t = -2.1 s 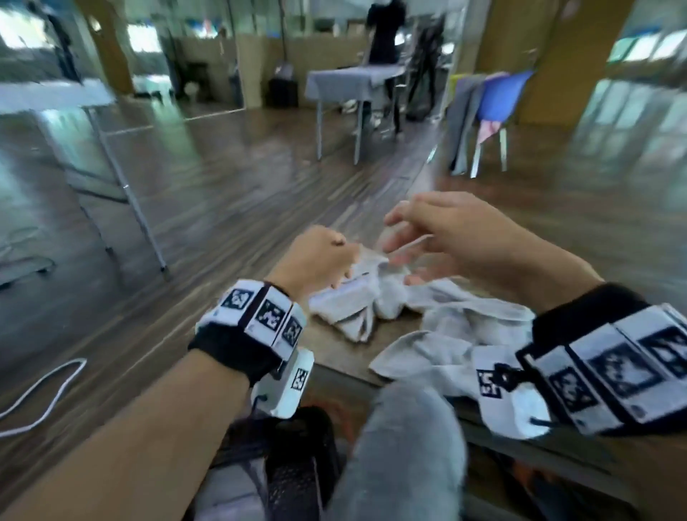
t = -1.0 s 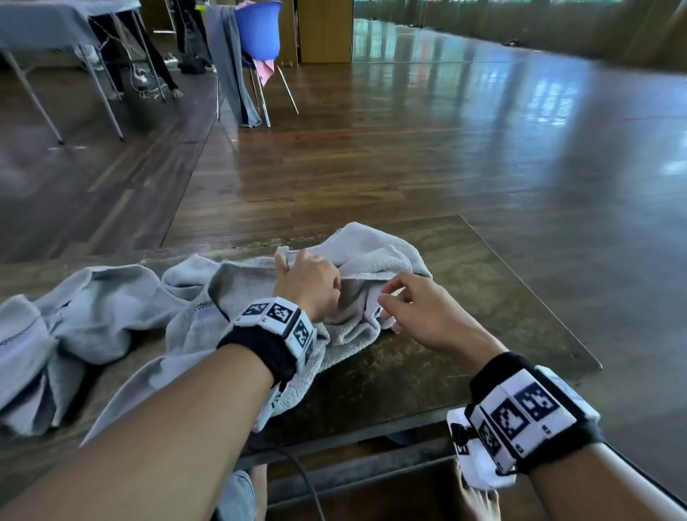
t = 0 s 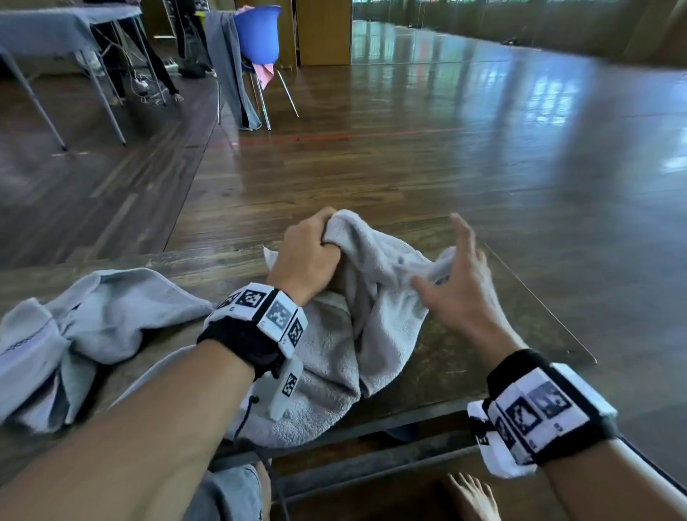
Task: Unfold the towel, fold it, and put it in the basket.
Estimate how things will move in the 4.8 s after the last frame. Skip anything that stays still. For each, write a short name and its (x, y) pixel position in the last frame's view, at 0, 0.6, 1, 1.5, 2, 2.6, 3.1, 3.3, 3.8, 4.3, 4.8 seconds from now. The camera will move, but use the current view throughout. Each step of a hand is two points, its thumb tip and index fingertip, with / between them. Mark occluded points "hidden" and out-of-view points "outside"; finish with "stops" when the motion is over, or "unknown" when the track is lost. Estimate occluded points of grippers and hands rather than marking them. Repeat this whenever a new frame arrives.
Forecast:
grey towel with checkered stripe: (376, 295) (423, 256) (406, 277) (393, 303) (400, 314) (423, 313) (436, 292) (436, 309) (461, 335) (432, 321) (386, 344)
crumpled grey towel: (295, 371) (261, 373) (227, 335) stops
left hand: (329, 240)/(351, 229) (296, 320)/(294, 295) (378, 272)/(389, 243) (383, 253)/(388, 263) (398, 260)/(411, 293) (405, 281)/(394, 278) (382, 247)/(357, 256) (351, 231)/(336, 235) (444, 294)/(437, 286) (378, 244)/(388, 251) (370, 322)/(359, 333)
right hand: (411, 273)/(454, 210) (466, 235)/(462, 236) (409, 273)/(422, 247) (423, 272)/(441, 219) (394, 271)/(412, 268) (439, 269)/(434, 280) (516, 238)/(509, 235) (560, 249)/(549, 240) (480, 260)/(476, 269) (514, 276)/(521, 292) (409, 330)/(421, 340)

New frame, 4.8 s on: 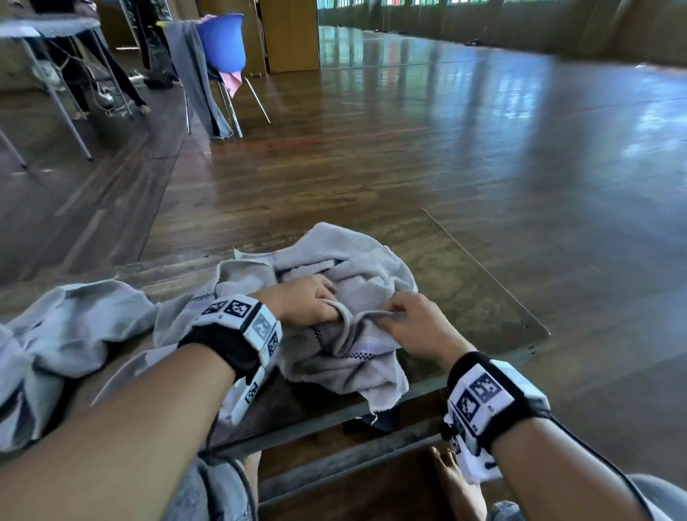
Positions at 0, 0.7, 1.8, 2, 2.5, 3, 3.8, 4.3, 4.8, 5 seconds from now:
grey towel with checkered stripe: (354, 333) (394, 305) (357, 320) (264, 177) (210, 195) (217, 201) (232, 231) (252, 301) (258, 382) (273, 334)
left hand: (337, 313)/(328, 326) (340, 277)/(321, 294) (354, 277)/(309, 296) (246, 139)/(236, 168) (135, 178)/(153, 193) (152, 181)/(166, 182) (160, 244)/(151, 253) (134, 312)/(77, 349) (105, 398)/(112, 418) (166, 300)/(159, 323)
right hand: (376, 318)/(387, 327) (447, 268)/(440, 271) (387, 284)/(383, 286) (289, 141)/(292, 147) (276, 156)/(273, 162) (278, 162)/(268, 160) (312, 214)/(312, 220) (364, 253)/(370, 263) (421, 363)/(434, 366) (372, 270)/(380, 285)

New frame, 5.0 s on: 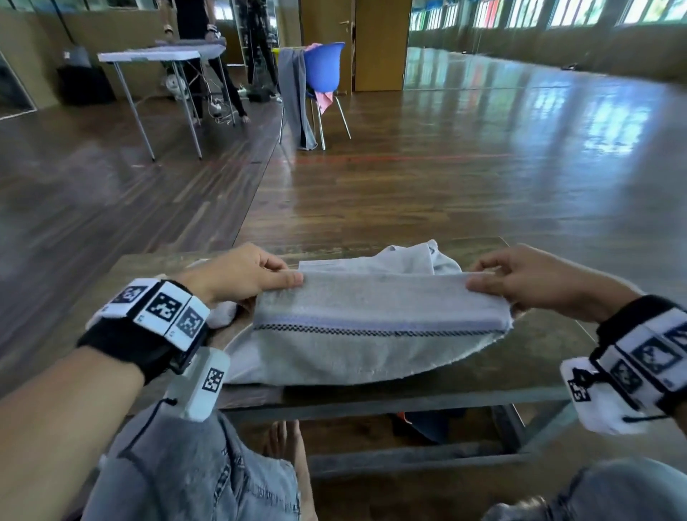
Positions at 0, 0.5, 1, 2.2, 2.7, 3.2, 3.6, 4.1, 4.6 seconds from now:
grey towel with checkered stripe: (378, 320) (366, 306) (363, 308) (431, 345) (440, 344) (445, 343) stops
left hand: (309, 280)/(296, 296) (316, 243)/(308, 252) (312, 256)/(306, 260) (420, 284)/(419, 267) (481, 282)/(470, 268) (470, 281)/(463, 279) (482, 269)/(479, 263) (471, 265)/(480, 260) (477, 268)/(475, 264)
right hand: (464, 284)/(468, 297) (404, 233)/(406, 238) (402, 242)/(403, 244) (479, 296)/(475, 284) (464, 281)/(475, 264) (497, 264)/(497, 258) (479, 268)/(482, 261) (481, 271)/(479, 268) (481, 269)/(478, 268)

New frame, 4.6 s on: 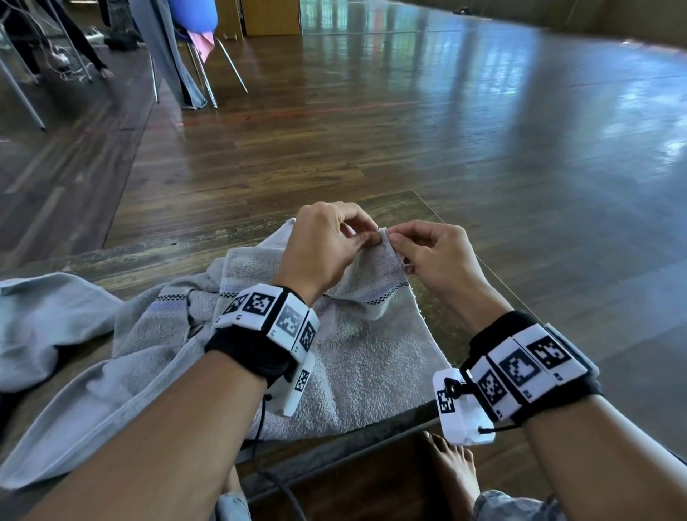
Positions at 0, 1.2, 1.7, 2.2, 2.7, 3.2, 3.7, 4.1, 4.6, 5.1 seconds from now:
grey towel with checkered stripe: (360, 344) (358, 344) (355, 345) (350, 342) (335, 334) (329, 337) (328, 343) (329, 335) (330, 329) (334, 375)
left hand: (381, 238)/(378, 233) (384, 238)/(370, 244) (386, 258)/(372, 261) (347, 275)/(338, 280) (289, 267)/(282, 262) (255, 277)/(261, 269) (239, 281)/(246, 285) (242, 257)/(244, 252) (229, 237)/(228, 243) (259, 348)/(255, 343)
right hand: (388, 237)/(383, 237) (372, 234)/(377, 236) (374, 241)/(378, 247) (403, 234)/(404, 232) (435, 232)/(438, 231) (433, 231)/(436, 229) (427, 243)/(430, 250) (433, 241)/(438, 241) (435, 231)/(436, 224) (414, 333)/(414, 334)

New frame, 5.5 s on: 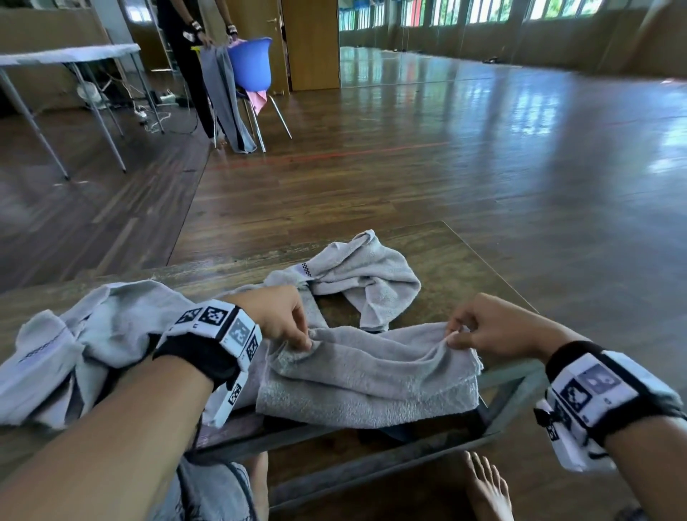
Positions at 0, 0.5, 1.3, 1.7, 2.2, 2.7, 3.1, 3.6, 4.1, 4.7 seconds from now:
grey towel with checkered stripe: (374, 373) (401, 215) (403, 336) (398, 324) (400, 327) (425, 259) (422, 321) (422, 320) (424, 322) (420, 326)
left hand: (312, 345)/(306, 344) (292, 211)/(290, 210) (323, 313)/(316, 317) (329, 281)/(324, 286) (329, 297)/(330, 291) (341, 253)/(343, 243) (357, 328)/(324, 326) (336, 336)/(318, 342) (323, 343)/(319, 344) (409, 349)/(383, 345)
right hand: (444, 341)/(450, 346) (505, 197)/(504, 188) (498, 323)/(500, 329) (473, 292)/(477, 298) (476, 304)/(480, 310) (525, 277)/(524, 267) (522, 334)/(518, 336) (511, 333)/(544, 347) (517, 340)/(543, 357) (445, 330)/(447, 345)

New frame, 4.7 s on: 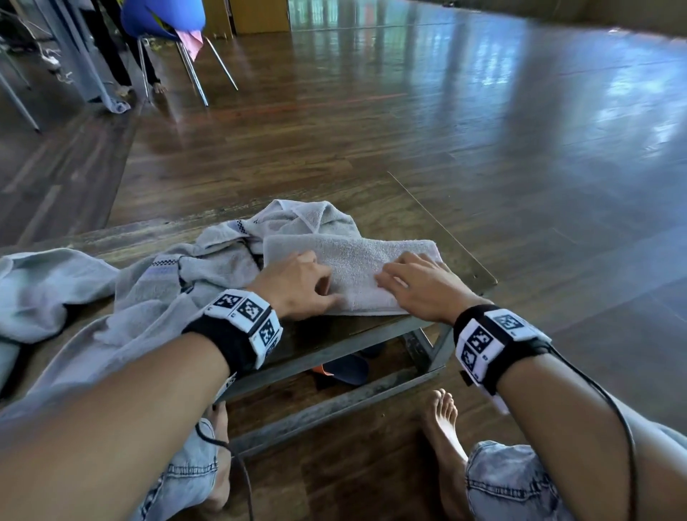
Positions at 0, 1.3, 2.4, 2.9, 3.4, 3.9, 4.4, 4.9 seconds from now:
grey towel with checkered stripe: (354, 274) (356, 282) (354, 281) (352, 281) (344, 267) (374, 285) stops
left hand: (343, 297)/(319, 296) (349, 297)/(335, 249) (287, 276)/(261, 281) (291, 274)/(273, 280) (350, 238)/(346, 239) (381, 332)/(381, 292) (400, 295)/(413, 291) (397, 292)/(402, 270)
right hand: (377, 275)/(382, 290) (365, 283)/(389, 247) (339, 294)/(342, 261) (333, 296)/(339, 263) (371, 223)/(341, 252) (413, 280)/(417, 282) (412, 268)/(409, 288) (408, 286)/(418, 292)

